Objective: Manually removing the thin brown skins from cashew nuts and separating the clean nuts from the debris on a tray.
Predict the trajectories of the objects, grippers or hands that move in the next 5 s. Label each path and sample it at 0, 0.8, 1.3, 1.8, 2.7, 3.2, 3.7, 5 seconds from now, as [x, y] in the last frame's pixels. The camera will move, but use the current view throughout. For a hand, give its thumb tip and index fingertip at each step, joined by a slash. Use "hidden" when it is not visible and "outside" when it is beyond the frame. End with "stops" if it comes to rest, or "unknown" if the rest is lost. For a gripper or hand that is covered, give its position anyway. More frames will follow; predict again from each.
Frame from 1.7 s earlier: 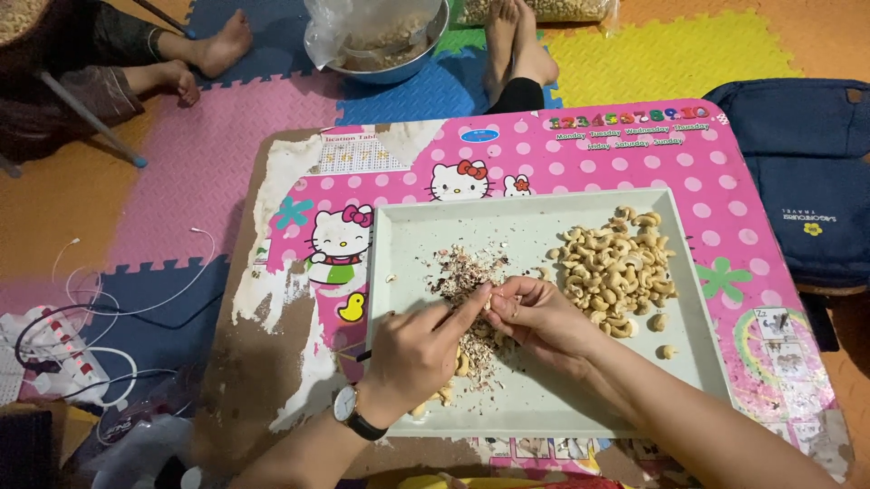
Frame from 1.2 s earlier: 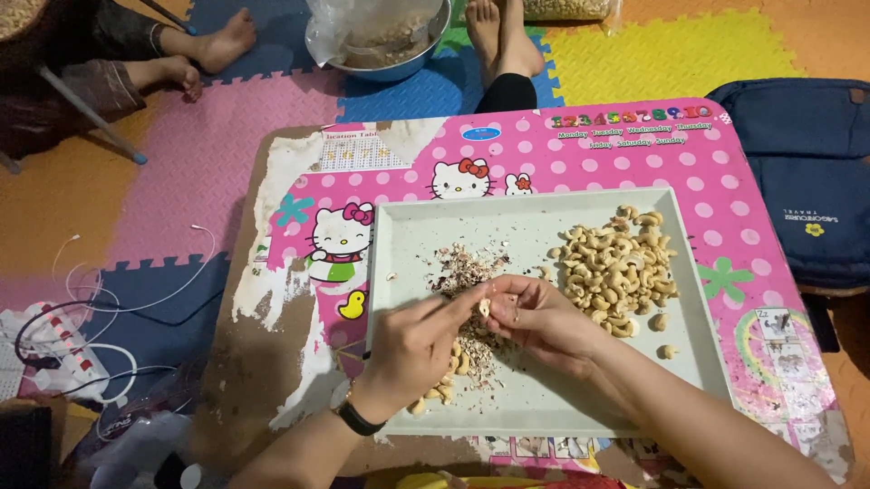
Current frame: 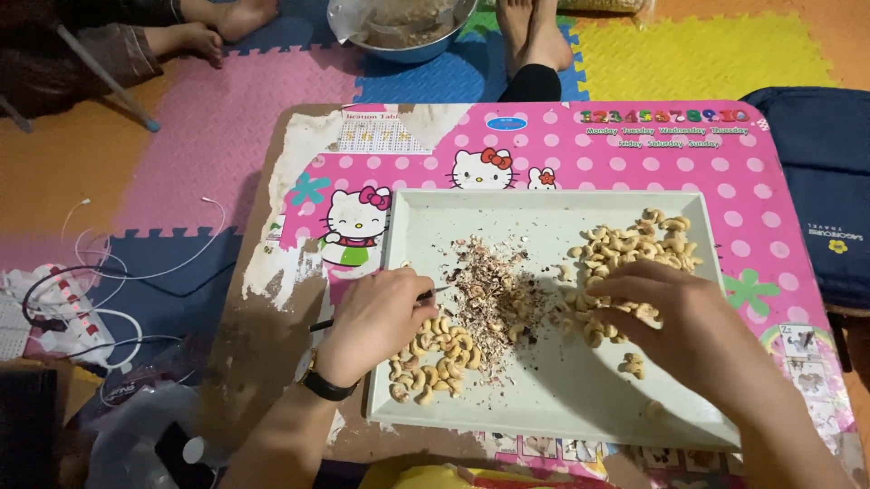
small black-handled peeling knife: [385, 306] [440, 302] [449, 314] [439, 321] stops
cashew nut: hidden [486, 314] [500, 291] stops
left hand: [426, 308]/[427, 311] [481, 297]/[477, 289] [483, 308]/[487, 288] [484, 310]/[504, 267] [468, 304]/[504, 266] stops
right hand: [604, 319]/[589, 299] [498, 318]/[492, 308] [518, 297]/[514, 295] [517, 300]/[518, 296] [511, 304]/[514, 301] [511, 306]/[511, 300] [510, 312]/[514, 304] [509, 305]/[498, 291]

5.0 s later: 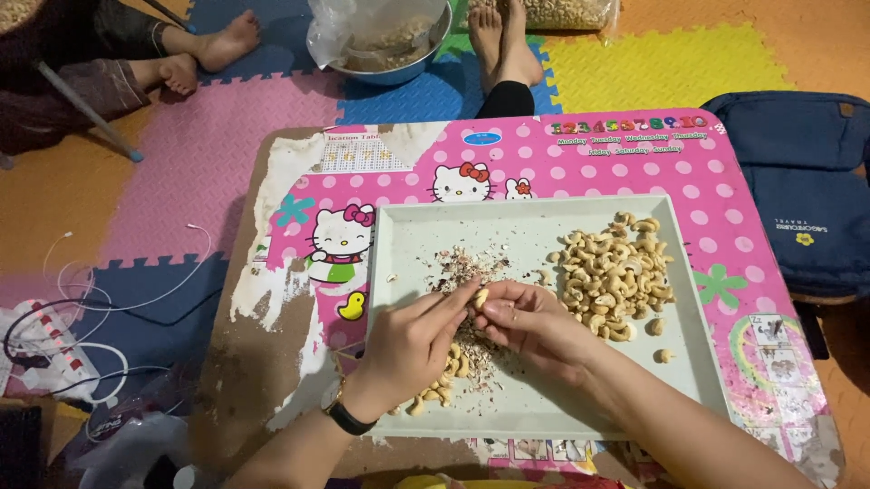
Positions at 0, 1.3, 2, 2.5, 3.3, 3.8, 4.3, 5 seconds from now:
small black-handled peeling knife: [417, 326] [417, 327] [415, 327] [414, 326] [396, 317] [335, 306] [373, 307] [429, 324]
cashew nut: [481, 297] [484, 300] [482, 306] [482, 305] [485, 299] [523, 278] hidden hidden
left hand: [451, 310]/[478, 274] [456, 316]/[486, 283] [452, 319]/[485, 291] [456, 320]/[486, 290] [442, 310]/[441, 306] [372, 295]/[381, 293] [409, 304]/[412, 304] [468, 330]/[473, 311]
right hand: [490, 312]/[479, 298] [495, 306]/[483, 292] [493, 310]/[481, 297] [494, 308]/[487, 301] [493, 292]/[471, 291] [526, 289]/[519, 275] [582, 293]/[571, 276] [479, 339]/[472, 321]

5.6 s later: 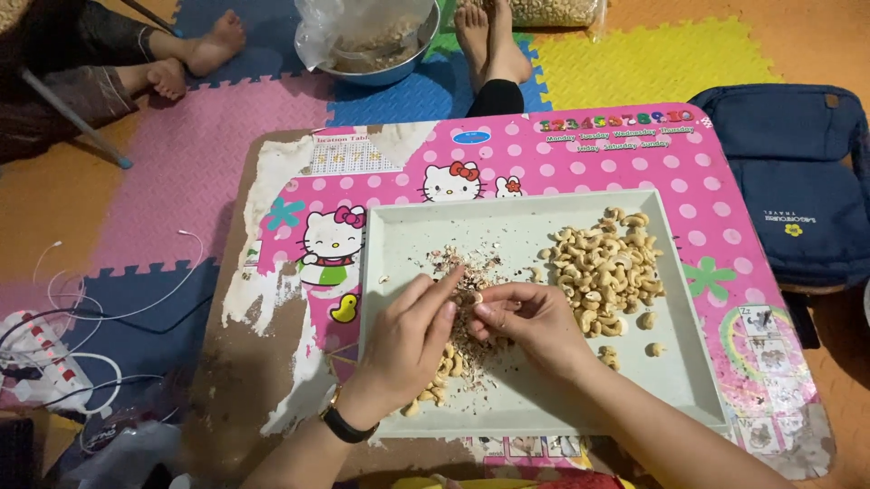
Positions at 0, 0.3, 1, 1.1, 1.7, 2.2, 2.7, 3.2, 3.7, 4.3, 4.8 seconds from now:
left hand: [452, 304]/[463, 265] [456, 318]/[473, 278] [451, 318]/[478, 279] [448, 318]/[479, 279] [453, 321]/[475, 285] [454, 321]/[477, 290] [454, 322]/[479, 288] [448, 319]/[481, 288] [453, 321]/[477, 288] [446, 321]/[478, 287] [453, 318]/[482, 283]

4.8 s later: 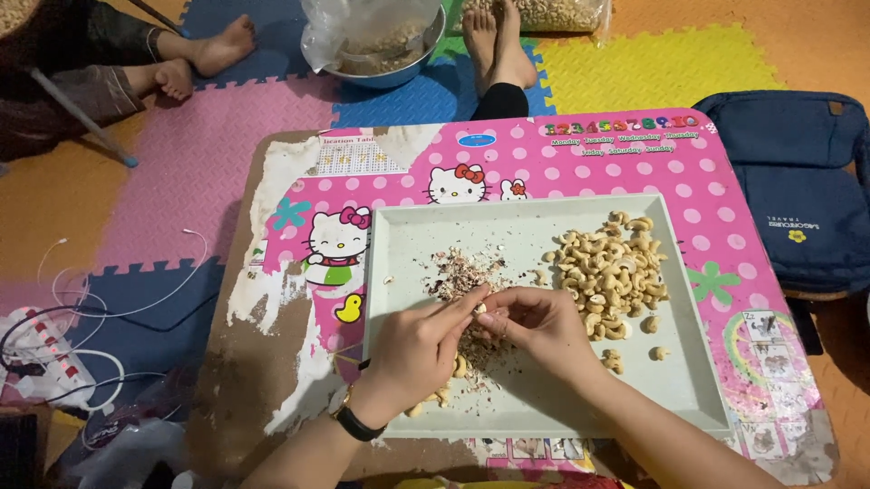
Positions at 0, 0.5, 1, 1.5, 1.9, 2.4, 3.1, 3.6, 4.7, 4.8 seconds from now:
small black-handled peeling knife: [419, 336] [417, 336] [420, 332] [429, 325] [428, 324] [428, 319] [423, 313] [419, 315] [396, 294] [402, 303]
cashew nut: [480, 310] [480, 309] [478, 308] [472, 313] [473, 330] [476, 324] [477, 317] [485, 308] hidden hidden
left hand: [457, 319]/[487, 284] [461, 321]/[490, 286] [458, 321]/[485, 285] [458, 314]/[463, 305] [459, 341]/[456, 347] [461, 339]/[465, 325] [457, 319]/[454, 316] [443, 310]/[446, 309] [425, 300]/[429, 295] [442, 307]/[445, 302]
right hand: [485, 323]/[480, 312] [484, 323]/[481, 311] [485, 322]/[478, 307] [479, 329]/[476, 312] [480, 334]/[472, 322] [481, 338]/[471, 316] [486, 323]/[480, 305] [491, 312]/[484, 295] [518, 322]/[468, 301] [489, 326]/[470, 292]

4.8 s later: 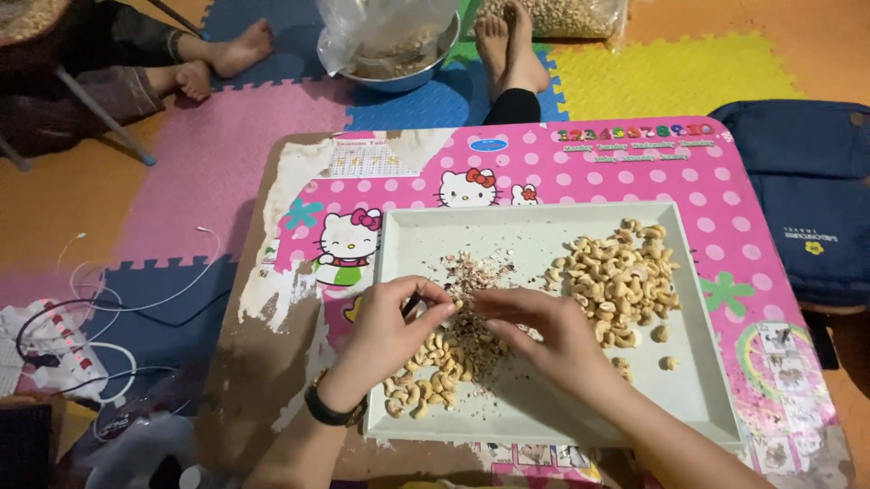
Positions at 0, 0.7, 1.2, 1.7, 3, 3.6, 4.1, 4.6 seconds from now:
small black-handled peeling knife: [409, 304] [432, 303] [429, 333] stops
left hand: [448, 309]/[451, 305] [452, 303]/[445, 294] [466, 325]/[486, 290] [461, 326]/[492, 286] [466, 330]/[492, 289] [464, 329]/[492, 291] [474, 322]/[494, 284] [470, 323]/[493, 289]
right hand: [495, 330]/[477, 296] [499, 310]/[491, 298] [503, 308]/[494, 295] [505, 312]/[492, 294] [505, 313]/[497, 305] [505, 316]/[497, 307] stops

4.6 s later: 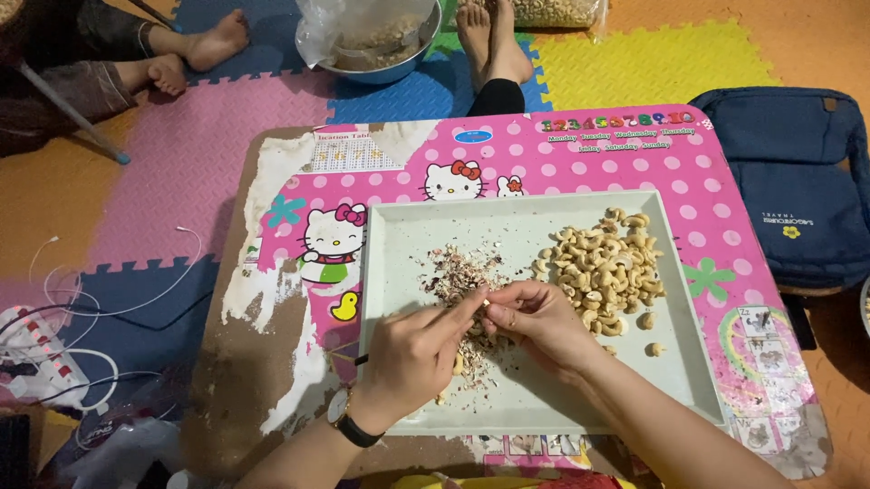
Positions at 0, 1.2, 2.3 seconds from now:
left hand: [459, 319]/[481, 284] [457, 319]/[467, 295] [453, 313]/[461, 306]

